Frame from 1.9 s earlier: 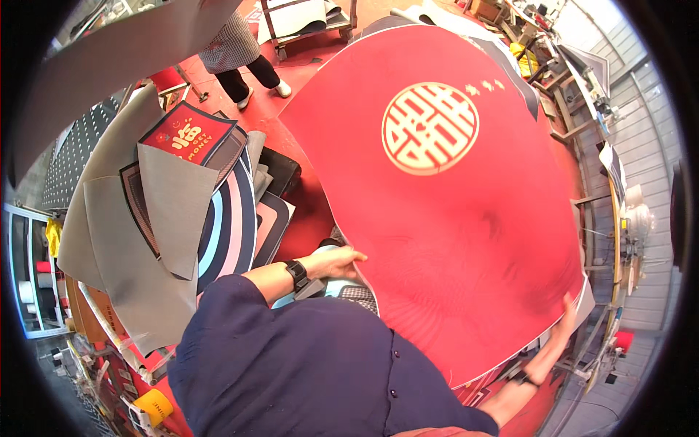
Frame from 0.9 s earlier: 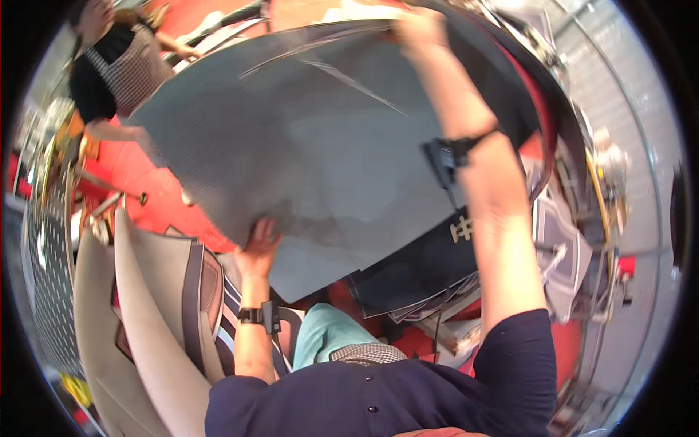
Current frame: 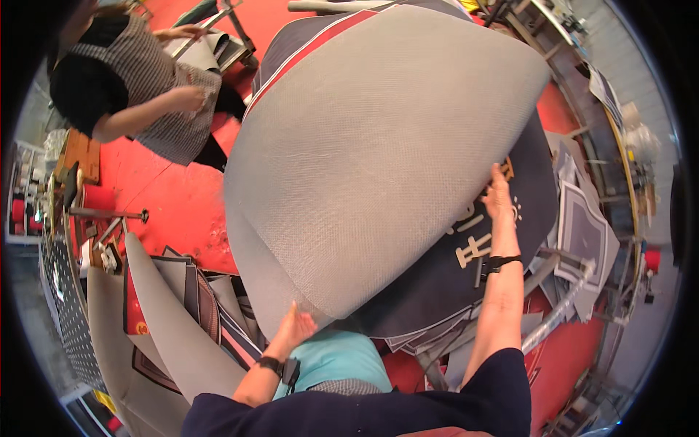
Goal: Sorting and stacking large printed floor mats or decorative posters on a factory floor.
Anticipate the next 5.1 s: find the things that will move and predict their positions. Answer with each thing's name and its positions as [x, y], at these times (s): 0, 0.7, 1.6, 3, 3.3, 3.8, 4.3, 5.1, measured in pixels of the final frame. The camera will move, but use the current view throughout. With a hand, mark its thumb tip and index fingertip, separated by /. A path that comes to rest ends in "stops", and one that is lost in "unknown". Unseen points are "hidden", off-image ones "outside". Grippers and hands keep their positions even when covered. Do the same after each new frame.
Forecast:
large red mat with gold emblem and grey backing: [371, 153] [373, 173] [325, 240] [528, 413] [510, 406] [492, 380] stops
small red mat with ornate round emblem: [306, 46] [306, 46] [306, 46] [306, 46] [306, 46] [306, 46] [306, 46] [385, 153]
left hand: [294, 304]/[310, 317] [273, 312]/[292, 297] [221, 362]/[220, 347] outside/[481, 436] [475, 433]/[469, 429] [334, 386]/[346, 366] [318, 218]/[311, 220] [314, 272]/[312, 275]
right hand: [501, 166]/[494, 167] [483, 223]/[486, 215] [482, 313]/[458, 298] unknown

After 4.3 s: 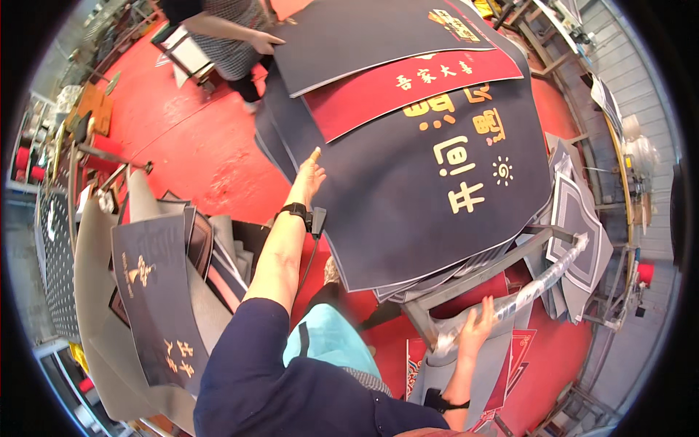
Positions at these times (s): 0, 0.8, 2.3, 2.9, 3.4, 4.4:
small red mat with ornate round emblem: [410, 87] [379, 69] [408, 133] [537, 421] [550, 345] [550, 345]
stack of dark mats with gold lettering: [426, 164] [426, 164] [426, 164] [426, 164] [426, 164] [354, 132]
left hand: [318, 149]/[310, 161] [309, 176]/[307, 181] [305, 229]/[332, 231] [512, 389]/[527, 375] [370, 361]/[365, 348] [327, 281]/[319, 286]
right hand: [475, 310]/[486, 298] [459, 145]/[444, 156] [538, 124]/[537, 120] outside [489, 401]/[488, 394] unknown

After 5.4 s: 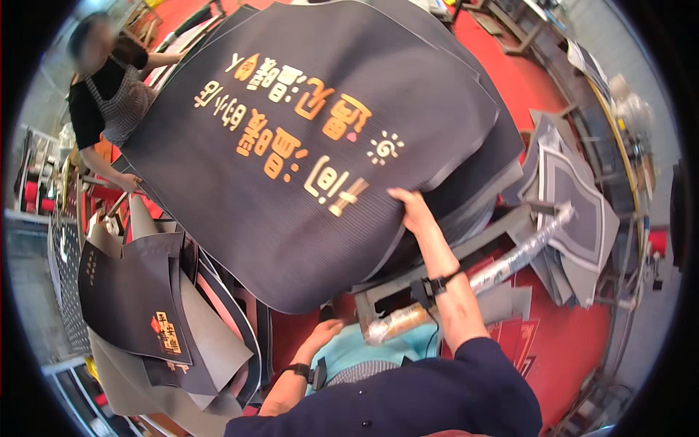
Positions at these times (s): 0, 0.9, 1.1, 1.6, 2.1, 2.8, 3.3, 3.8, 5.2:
stack of dark mats with gold lettering: [306, 137] [261, 148] [227, 156] [230, 201] [134, 203] [175, 321] [161, 221] stops
stack of dark mats with gold lettering and heart: hidden [324, 122] [324, 122] [324, 122] [324, 122] [324, 122] [324, 122] [353, 130] [272, 130]
left hand: [342, 326]/[341, 322] [327, 289]/[286, 275] [318, 294]/[292, 272] [188, 267]/[187, 257] [148, 350]/[133, 348] [235, 396]/[235, 396] [250, 302]/[251, 295] [292, 273]/[293, 262] [297, 251]/[303, 233]
right hand: [392, 191]/[387, 181] [392, 167]/[386, 164] [303, 153]/[315, 140] [322, 158]/[310, 154] [134, 307]/[138, 308] [246, 302]/[250, 297] [417, 215]/[426, 222] [454, 197]/[459, 202] [509, 141]/[496, 137]

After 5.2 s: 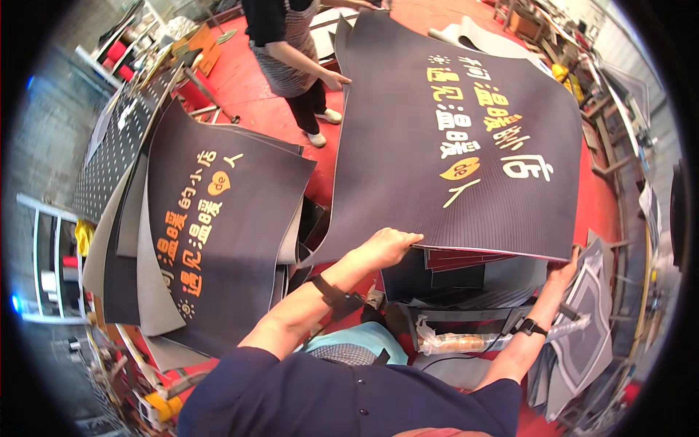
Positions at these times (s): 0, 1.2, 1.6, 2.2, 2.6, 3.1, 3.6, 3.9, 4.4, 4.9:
stack of dark mats with gold lettering and heart: [459, 147] [216, 254] [174, 283] [174, 251] stops
stack of red mats with cartoon tiger: hidden [458, 190] [458, 190] [458, 190] [491, 175] [563, 276] [454, 393] [451, 414] [470, 416] [470, 416]
left hand: [408, 247]/[421, 236] [103, 344]/[106, 335] [128, 391]/[127, 384] [280, 334]/[284, 323] [258, 335]/[259, 329] [435, 236]/[459, 245] [424, 365]/[424, 360] [424, 392]/[424, 380] outside [416, 326]/[416, 313]
right hand: [577, 247]/[569, 240] [341, 363]/[362, 355] [182, 428]/[181, 419] [468, 248]/[472, 254] [479, 240]/[479, 245] [611, 361]/[618, 345] outside outside outside [456, 428]/[471, 421]

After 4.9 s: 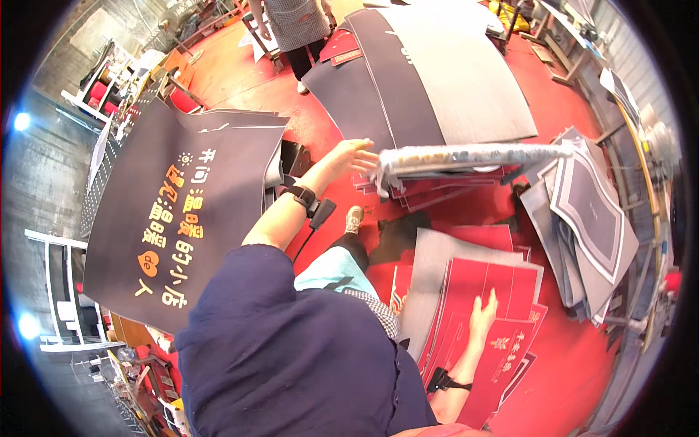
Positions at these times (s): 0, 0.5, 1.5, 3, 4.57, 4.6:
bunch of dark and grey-backed runner mats: [442, 76] [442, 76] [427, 54] [395, 83] [408, 103] [410, 103]
left hand: [368, 140]/[373, 145] [396, 129]/[388, 137] [410, 88]/[415, 92] [345, 153]/[349, 152] [335, 118]/[333, 129] [339, 116]/[337, 127]
right hand: [479, 299]/[495, 289] [462, 163]/[478, 156] [462, 174]/[481, 160] [476, 182]/[485, 178] [501, 130]/[519, 132] [502, 129]/[520, 131]

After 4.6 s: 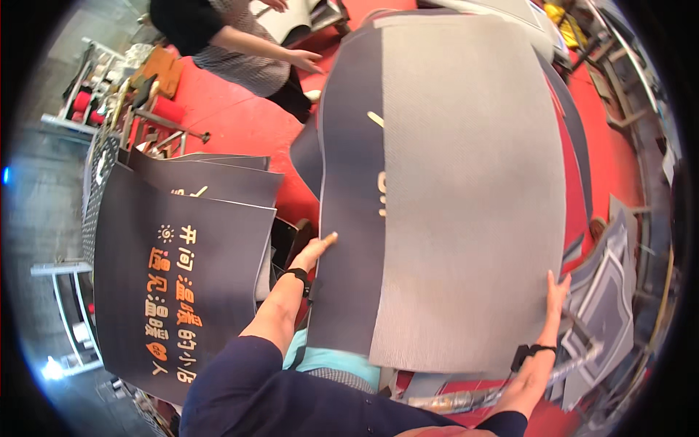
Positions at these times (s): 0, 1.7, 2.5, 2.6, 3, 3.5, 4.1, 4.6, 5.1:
bunch of dark and grey-backed runner mats: [442, 197] [149, 330] stops
left hand: [337, 236]/[336, 242] [124, 346]/[116, 337] [224, 357]/[227, 358] [211, 345]/[213, 342] [257, 370]/[258, 369] [251, 362]/[254, 361] [247, 368]/[249, 368] [252, 359]/[254, 353] [251, 364]/[252, 358]
right hand: [550, 272]/[569, 272] [225, 377]/[228, 373] [414, 341]/[433, 338] [415, 348]/[436, 347] [412, 354]/[428, 353] [407, 353]/[420, 353] [410, 353]/[421, 352] stops

